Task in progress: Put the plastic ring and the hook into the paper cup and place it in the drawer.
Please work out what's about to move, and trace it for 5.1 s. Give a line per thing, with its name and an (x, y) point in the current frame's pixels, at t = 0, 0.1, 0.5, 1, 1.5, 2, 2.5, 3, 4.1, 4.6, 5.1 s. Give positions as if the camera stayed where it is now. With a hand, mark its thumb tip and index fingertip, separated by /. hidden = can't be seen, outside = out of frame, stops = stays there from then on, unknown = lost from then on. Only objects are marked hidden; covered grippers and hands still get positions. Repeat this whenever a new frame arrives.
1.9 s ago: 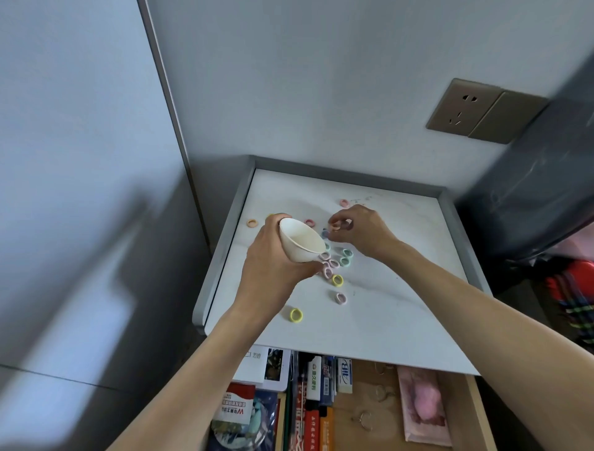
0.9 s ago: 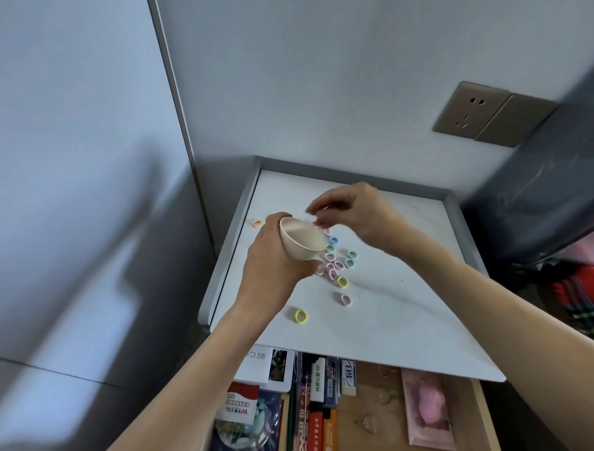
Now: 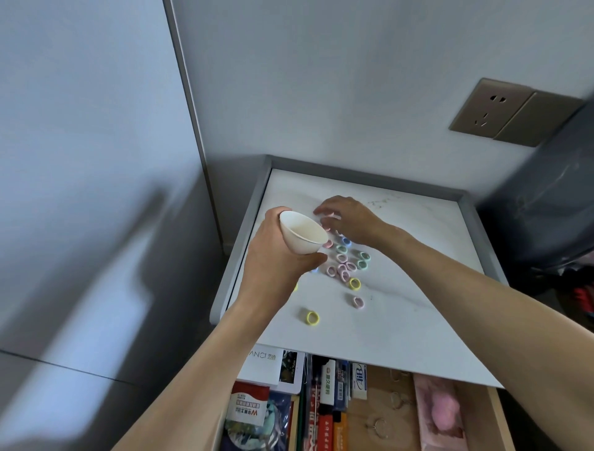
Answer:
white paper cup: (303, 233) (302, 233) (306, 239) (308, 240) (306, 238) (309, 239) (308, 240) (313, 242) (292, 236) (287, 233) (267, 226)
blue plastic ring: (346, 241) (346, 241) (342, 229) (337, 215) hidden hidden hidden hidden hidden hidden hidden
left hand: (328, 256)/(295, 215) (327, 256)/(295, 215) (332, 261)/(300, 219) (330, 258)/(301, 220) (331, 259)/(299, 220) (334, 261)/(302, 221) (332, 264)/(302, 222) (335, 261)/(306, 223) (321, 258)/(290, 219) (310, 252)/(282, 216) (294, 248)/(263, 211)
right hand: (325, 220)/(316, 215) (328, 228)/(320, 222) (340, 239)/(335, 240) (332, 204)/(329, 202) (352, 242)/(346, 230) (350, 266)/(348, 260) (349, 267)/(345, 268) (332, 220)/(329, 219) (339, 245)/(335, 246) (306, 212)/(293, 206) (315, 258)/(312, 251)

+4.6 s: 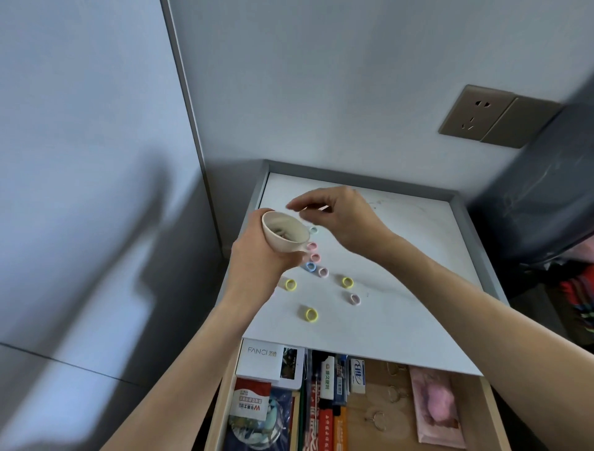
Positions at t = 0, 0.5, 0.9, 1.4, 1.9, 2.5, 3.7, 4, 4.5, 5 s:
white paper cup: (285, 233) (266, 227) (270, 230) (261, 227) (237, 220) (246, 223) (247, 224) (247, 225) (259, 230) (279, 233)
left hand: (307, 251)/(280, 218) (292, 247)/(262, 213) (295, 250)/(266, 216) (288, 246)/(258, 213) (263, 240)/(231, 206) (272, 245)/(241, 210) (272, 246)/(241, 211) (272, 247)/(242, 211) (291, 247)/(261, 212) (305, 255)/(278, 219)
right hand: (303, 214)/(290, 208) (313, 258)/(309, 251) (321, 239)/(316, 238) (274, 205)/(262, 200) (284, 241)/(274, 231) (299, 238)/(300, 240) (294, 254)/(287, 258) (296, 228)/(290, 226) (269, 219)/(260, 217) (340, 301)/(321, 266)

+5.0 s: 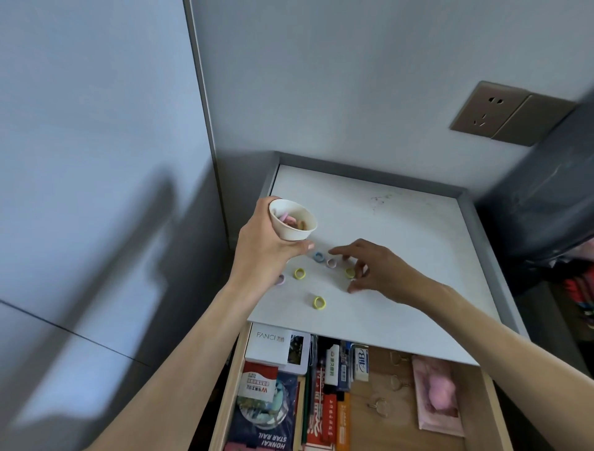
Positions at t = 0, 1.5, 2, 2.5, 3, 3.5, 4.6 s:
white paper cup: (292, 221) (262, 211) (267, 216) (271, 219) (263, 214) (266, 216) (257, 213)
yellow plastic ring: (319, 302) (319, 302) (319, 302) (319, 302) (316, 303) (310, 270) hidden
left hand: (317, 243)/(291, 208) (286, 233)/(257, 198) (289, 239)/(261, 203) (295, 240)/(271, 201) (288, 237)/(257, 201) (289, 239)/(260, 201) (282, 237)/(250, 199)
right hand: (348, 291)/(330, 257) (311, 266)/(295, 240) (322, 245)/(315, 247) (280, 215)/(271, 212) (316, 306)/(297, 267) (312, 272)/(310, 269) (284, 283)/(285, 281)

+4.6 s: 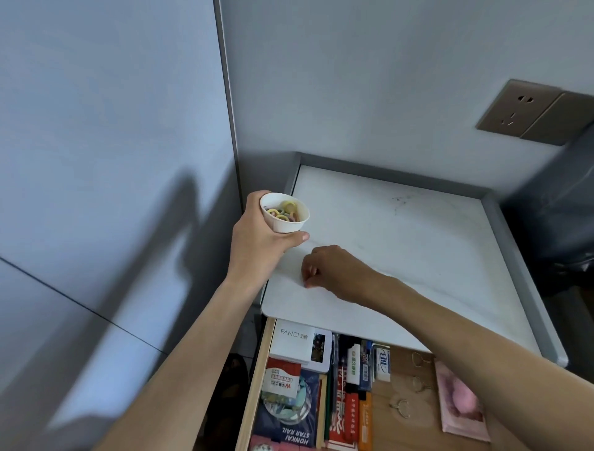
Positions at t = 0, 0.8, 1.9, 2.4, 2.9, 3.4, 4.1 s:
white paper cup: (284, 213) (307, 222) outside outside (455, 439) (461, 387) hidden
wooden drawer with gray front: (381, 399) (381, 399) (381, 399) (381, 399) (390, 424) (381, 367) (382, 349)
left hand: (309, 236)/(278, 198) (333, 245)/(309, 202) (403, 417)/(384, 361) (408, 412)/(389, 372) (407, 402)/(389, 367) (388, 375)/(373, 354) (402, 354)/(386, 335)
right hand: (307, 282)/(308, 279) (309, 221)/(301, 224) (467, 436)/(458, 429) outside outside (427, 420)/(430, 409) (436, 385)/(428, 386)

